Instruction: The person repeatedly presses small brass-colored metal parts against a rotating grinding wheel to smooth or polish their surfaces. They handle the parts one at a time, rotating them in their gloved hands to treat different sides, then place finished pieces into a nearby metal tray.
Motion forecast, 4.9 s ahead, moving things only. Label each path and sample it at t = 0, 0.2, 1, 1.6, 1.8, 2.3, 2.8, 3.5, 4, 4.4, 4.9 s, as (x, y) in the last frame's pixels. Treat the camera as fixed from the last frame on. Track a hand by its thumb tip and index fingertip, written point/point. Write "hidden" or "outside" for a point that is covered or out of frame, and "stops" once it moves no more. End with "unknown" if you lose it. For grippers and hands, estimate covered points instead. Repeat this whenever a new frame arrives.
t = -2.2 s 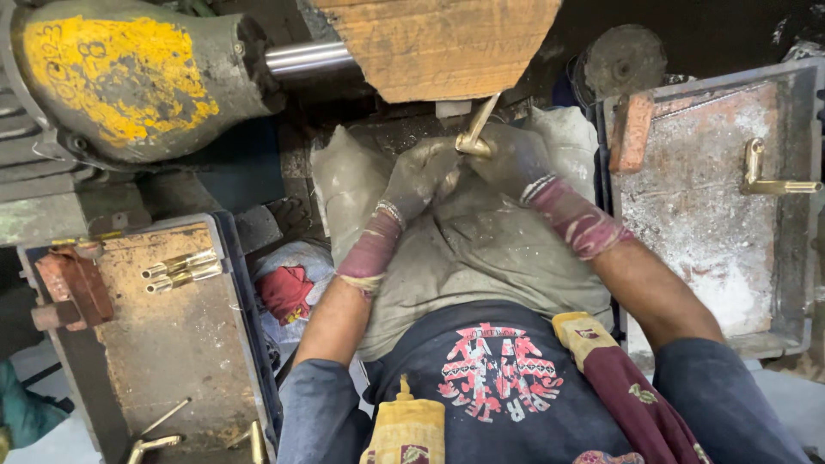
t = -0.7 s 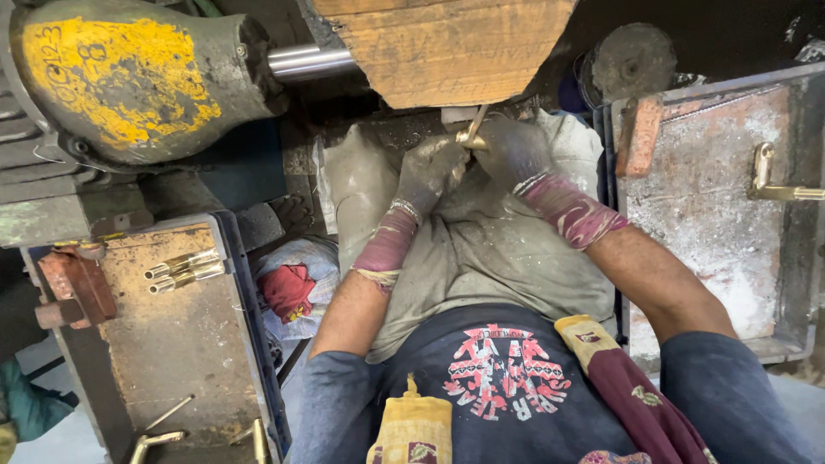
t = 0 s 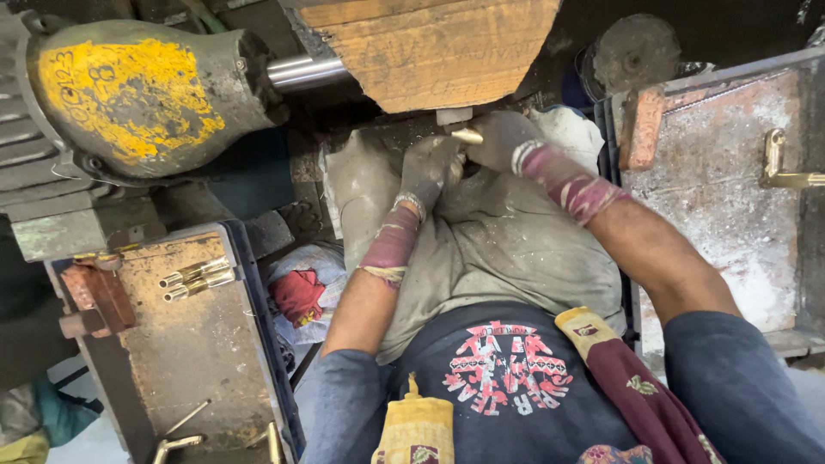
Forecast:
brass L-shaped lever handle: (467, 135) (472, 134) (468, 136) (498, 159) (507, 199) (474, 180) (455, 150) (436, 142) (451, 147) (455, 159) (463, 161)
reddish-brown polishing compound bar: (642, 128) (642, 128) (642, 128) (642, 128) (642, 128) (651, 114) (601, 137) (466, 156) (584, 123) (645, 97) (647, 118)
left hand: (454, 141)/(458, 149) (456, 149)/(464, 148) (451, 138)/(456, 148) (463, 183)/(466, 171) (481, 221)/(469, 180) (476, 193)/(454, 181) (453, 160)/(430, 156) (441, 153)/(430, 147) (443, 162)/(431, 152) (445, 164)/(431, 162) (457, 175)/(442, 155)
right hand: (469, 148)/(479, 140) (470, 147)/(476, 136) (471, 144)/(484, 141) (479, 197)/(475, 167) (476, 223)/(478, 192) (595, 147)/(633, 120) (573, 149)/(619, 105) (456, 175)/(470, 139) (593, 88)/(594, 87) (614, 97)/(665, 84) (507, 152)/(483, 168)

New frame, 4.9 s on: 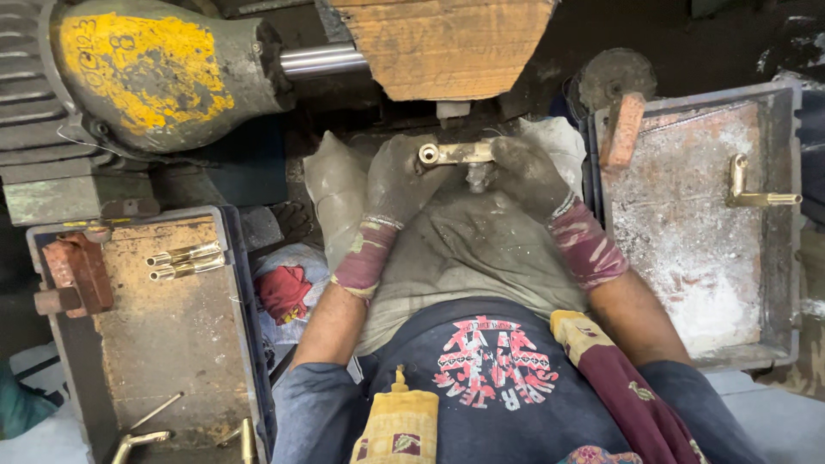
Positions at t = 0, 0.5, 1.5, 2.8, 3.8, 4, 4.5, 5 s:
small dirty gray rag: (478, 177) (473, 163) stops
left hand: (447, 167)/(434, 147) (439, 163)/(432, 156) (459, 162)/(462, 158) (460, 149)/(462, 144) (458, 155)/(450, 148) (457, 157)/(450, 146) (451, 156)/(446, 151) (454, 158)/(449, 153)
right hand: (495, 145)/(473, 161) (487, 144)/(477, 142) (487, 149)/(482, 139) (487, 143)/(479, 136) (492, 146)/(488, 138) stops

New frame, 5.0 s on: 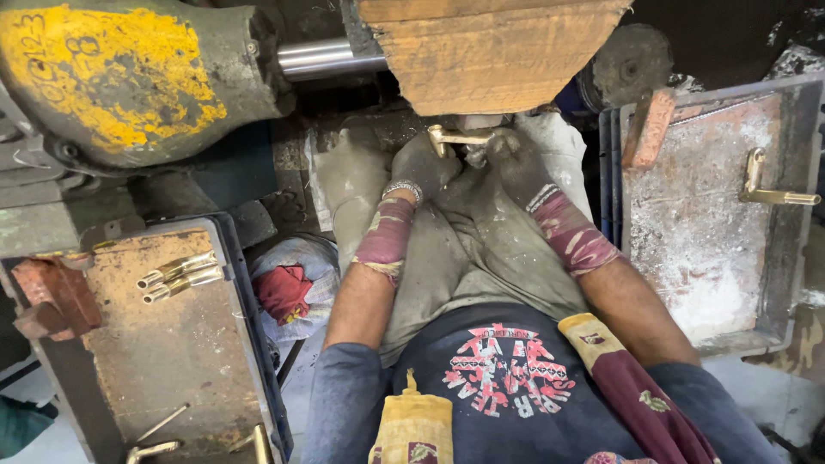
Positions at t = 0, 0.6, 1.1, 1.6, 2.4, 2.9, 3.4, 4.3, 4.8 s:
brass L-shaped lever handle: (456, 138) (461, 138) (450, 138) (454, 153) (449, 155) (445, 151) (442, 155) (447, 152) (483, 192)
small dirty gray rag: (476, 156) (480, 158) (472, 156) (469, 170) (462, 171) hidden hidden hidden hidden
left hand: (454, 156)/(448, 149) (457, 160)/(449, 142) (451, 160)/(443, 155) (436, 173)/(428, 165) (443, 179)/(431, 172) (451, 173)/(437, 167) (454, 178)/(435, 174) (463, 172)/(447, 161) (477, 198)/(468, 177)
right hand: (495, 143)/(490, 138) (499, 143)/(494, 140) (485, 141)/(483, 145) (475, 147)/(459, 146) (467, 146)/(450, 145) (461, 140)/(448, 145) (458, 143)/(444, 146) (470, 140)/(456, 144) (603, 124)/(639, 111)

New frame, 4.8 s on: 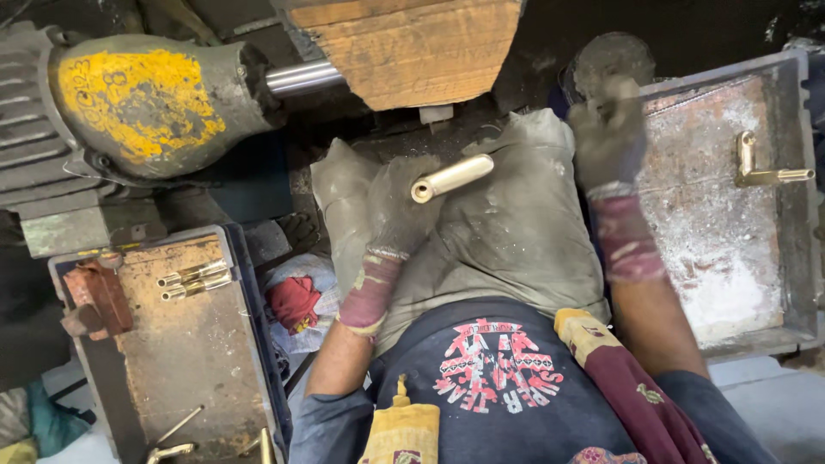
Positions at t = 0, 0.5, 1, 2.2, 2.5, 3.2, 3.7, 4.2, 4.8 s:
brass L-shaped lever handle: (451, 178) (446, 144) (428, 146) (490, 169) (479, 191) (454, 158) (437, 137) stops
reddish-brown polishing compound bar: (607, 115) (592, 126) (453, 151) (617, 105) stops
small dirty gray rag: hidden hidden hidden hidden (346, 231) (423, 186) hidden hidden hidden
left hand: (446, 184)/(435, 165) (438, 156)/(432, 144) (430, 152)/(425, 148) (498, 216)/(486, 195) (394, 238)/(360, 216) (430, 157)/(407, 127) (405, 143)/(396, 122) (419, 159)/(417, 161) (414, 168)/(413, 167)
right hand: (575, 108)/(607, 91) (593, 120)/(580, 117) (443, 174)/(453, 140) (489, 217)/(486, 199) (466, 234)/(462, 210) (446, 177)/(444, 155) (432, 161)/(429, 146) (441, 150)/(445, 144) (443, 144)/(447, 140)

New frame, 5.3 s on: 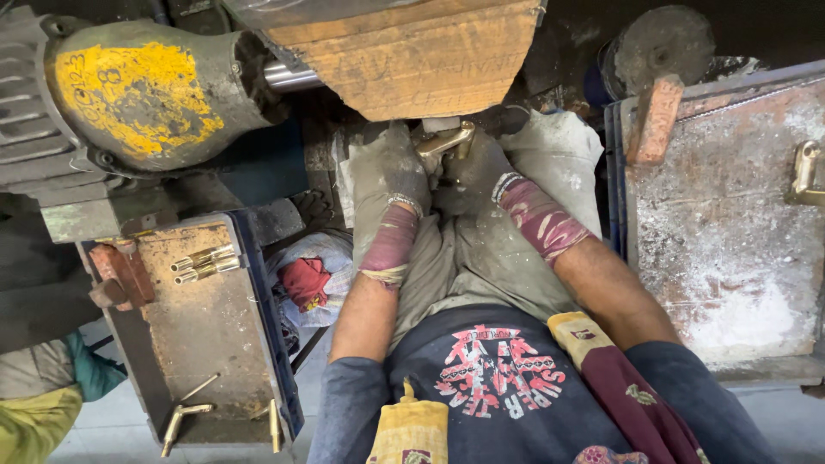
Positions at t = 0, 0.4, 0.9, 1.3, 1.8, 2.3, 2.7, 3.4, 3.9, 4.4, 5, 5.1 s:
brass L-shaped lever handle: (447, 139) (449, 138) (449, 143) (457, 135) (456, 138) (464, 129) (478, 171) (478, 145) (487, 149) (497, 148) stops
small dirty gray rag: hidden hidden hidden hidden hidden hidden (460, 172) (465, 141) (468, 150) (475, 148) stops
left hand: (416, 147)/(412, 138) (433, 161)/(431, 163) (424, 145)/(427, 148) (444, 145)/(425, 136) (438, 146)/(421, 129) (455, 138)/(443, 134) (425, 126)/(469, 150) (426, 108)/(469, 97) (429, 108)/(488, 109) (436, 109)/(496, 110) stops
right hand: (450, 158)/(458, 145) (456, 154)/(459, 139) (460, 158)/(462, 145) (451, 157)/(446, 143) (438, 153)/(439, 141) (447, 146)/(456, 139) (470, 202)/(480, 178) (459, 168)/(458, 147) (465, 174)/(468, 167) (478, 169)/(479, 168) (475, 165)/(472, 164) (476, 168)/(470, 167)

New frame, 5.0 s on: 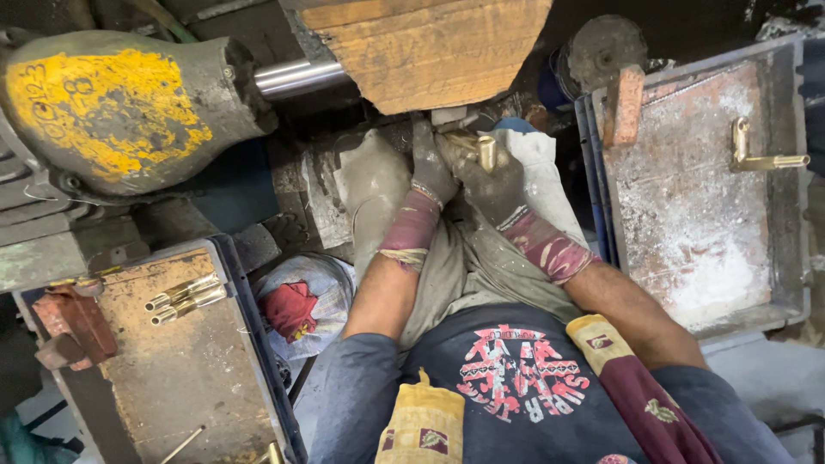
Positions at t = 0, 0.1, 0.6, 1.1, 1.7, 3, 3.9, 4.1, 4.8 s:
brass L-shaped lever handle: (477, 146) (479, 147) (479, 148) (466, 154) (465, 154) (481, 262) (451, 142) (450, 143) (520, 239)
small dirty gray rag: (451, 148) (453, 150) (448, 150) (444, 149) hidden (461, 220) hidden hidden (442, 181)
left hand: (414, 117)/(468, 115) (418, 119)/(471, 117) (421, 120)/(461, 115) (409, 119)/(462, 116) (413, 116)/(452, 111) (435, 198)/(469, 188) (412, 133)/(410, 123) (412, 137)/(411, 126) (473, 198)/(458, 164)
right hand: (461, 166)/(459, 165) (464, 168)/(459, 168) (461, 161)/(466, 163) (453, 179)/(458, 171) (445, 166)/(454, 157) (467, 307)/(463, 285) (446, 171)/(451, 166) (446, 172)/(450, 168) (553, 259)/(542, 223)

